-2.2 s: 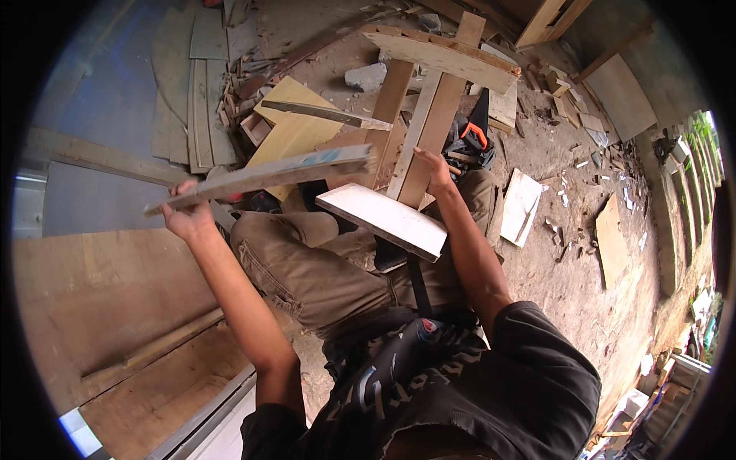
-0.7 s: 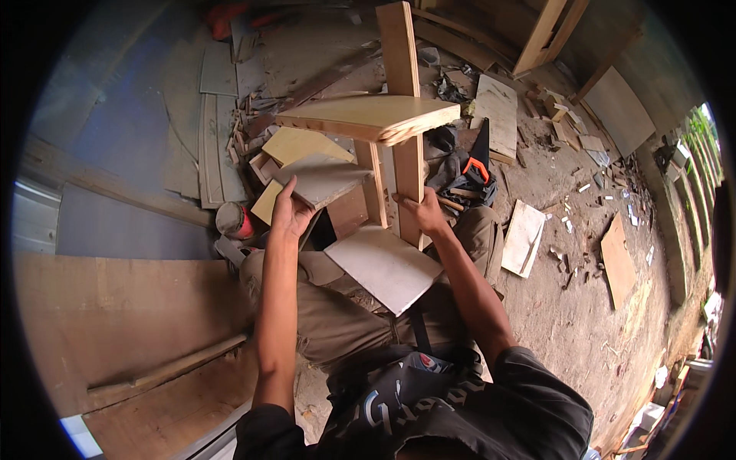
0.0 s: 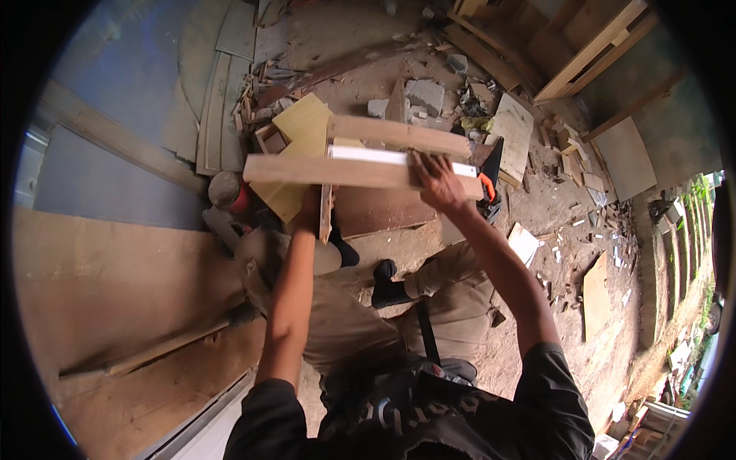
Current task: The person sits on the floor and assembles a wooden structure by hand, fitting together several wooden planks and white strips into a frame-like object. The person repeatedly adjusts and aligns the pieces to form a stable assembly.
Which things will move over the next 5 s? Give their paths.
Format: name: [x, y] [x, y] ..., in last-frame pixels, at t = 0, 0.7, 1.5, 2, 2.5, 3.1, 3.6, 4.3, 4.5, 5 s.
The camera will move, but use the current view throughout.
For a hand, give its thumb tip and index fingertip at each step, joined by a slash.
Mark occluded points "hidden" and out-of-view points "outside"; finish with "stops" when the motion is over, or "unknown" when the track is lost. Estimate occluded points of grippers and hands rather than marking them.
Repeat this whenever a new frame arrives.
wooden frame with brown and white slats: [397, 147] [392, 183] stops
long brown wooden slat: [359, 174] [364, 202] [368, 199] [364, 203] stops
whitish wooden board: [396, 106] [401, 132] stops
left hand: [319, 178]/[334, 181] [289, 201]/[307, 195] [319, 199]/[318, 198] [315, 201]/[314, 200] [319, 204]/[317, 200] [316, 206]/[314, 203] [311, 210]/[309, 208] [312, 207]/[311, 204] stops
right hand: [427, 183]/[415, 151] [401, 213]/[398, 180] [453, 213]/[456, 210] [453, 216]/[454, 214] [452, 217]/[453, 215] [449, 218]/[453, 218] [447, 222]/[447, 223] [447, 217]/[448, 221] stops

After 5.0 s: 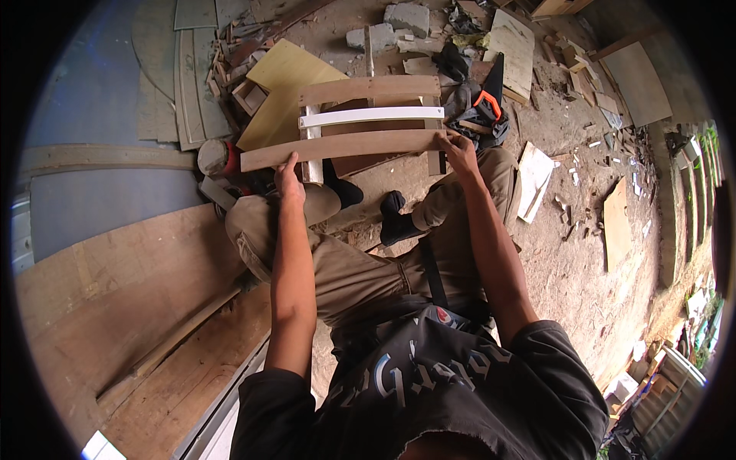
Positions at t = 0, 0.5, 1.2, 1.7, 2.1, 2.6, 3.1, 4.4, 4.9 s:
right hand: [439, 134]/[441, 142] [437, 134]/[445, 137] [436, 135]/[446, 139] [436, 135]/[447, 139] [438, 136]/[448, 141] [436, 136]/[448, 139] [425, 141]/[446, 139] [433, 138]/[445, 141] [432, 140]/[446, 142]

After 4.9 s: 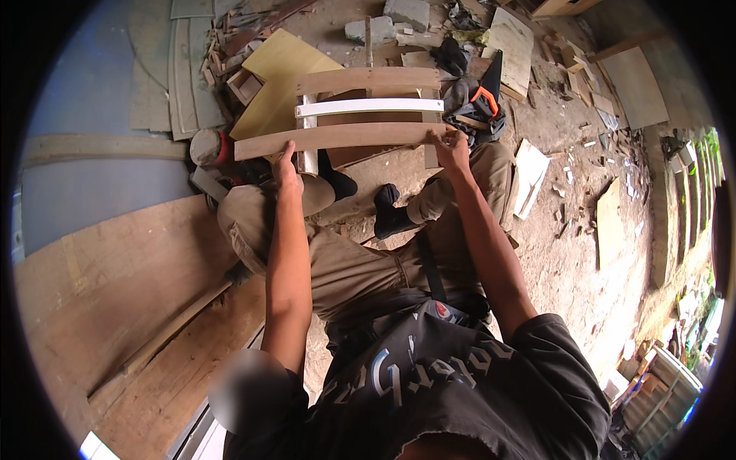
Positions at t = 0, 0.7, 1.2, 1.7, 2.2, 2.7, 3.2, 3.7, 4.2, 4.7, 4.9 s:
long brown wooden slat: [339, 135] [341, 134] [341, 133] [341, 135] [338, 135] [339, 133] [350, 132] [391, 139] [402, 132] stops
left hand: [291, 141]/[291, 141] [292, 140]/[288, 143] [291, 140]/[291, 140] [295, 140]/[291, 139] [294, 140]/[289, 141] [298, 140]/[292, 141] [269, 147]/[273, 146] [293, 138]/[292, 133] [295, 140]/[289, 135] stops
right hand: [431, 133]/[445, 136] [430, 134]/[446, 134] [440, 130]/[444, 132] [443, 132]/[446, 134] [416, 131]/[433, 108] [391, 145]/[389, 123] [408, 142]/[404, 122] [463, 154]/[463, 132] [458, 148]/[455, 125] stops

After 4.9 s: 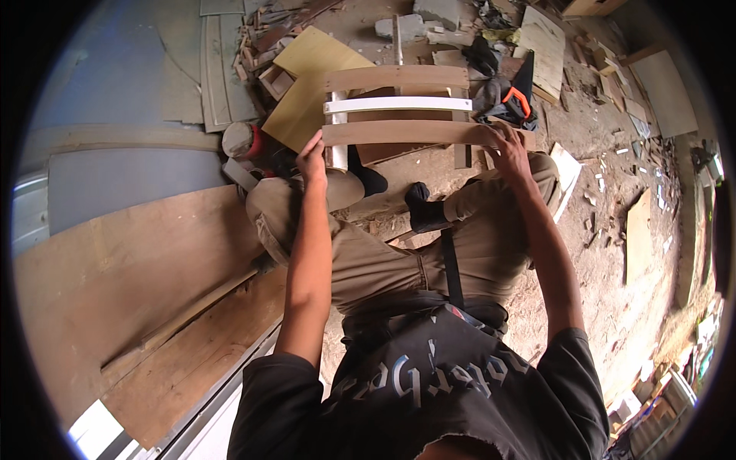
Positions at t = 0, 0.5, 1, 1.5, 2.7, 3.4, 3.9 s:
long brown wooden slat: [428, 131] [430, 131] [428, 131] [435, 130] [464, 132] [441, 130] [432, 136]
hand saw with orange handle: [521, 90] [521, 90] [521, 90] [521, 90] [528, 82] [557, 79] [490, 149]
left hand: [321, 141]/[319, 132] [328, 140]/[320, 129] [416, 148]/[413, 114] [425, 149]/[420, 112] [461, 118]/[441, 87] [463, 116]/[451, 83] [470, 126]/[461, 98]
right hand: [486, 147]/[484, 122] [485, 153]/[481, 128] [474, 178]/[478, 161] [512, 175]/[519, 167] [508, 112]/[515, 101] [562, 80]/[555, 95] [490, 224]/[488, 235]

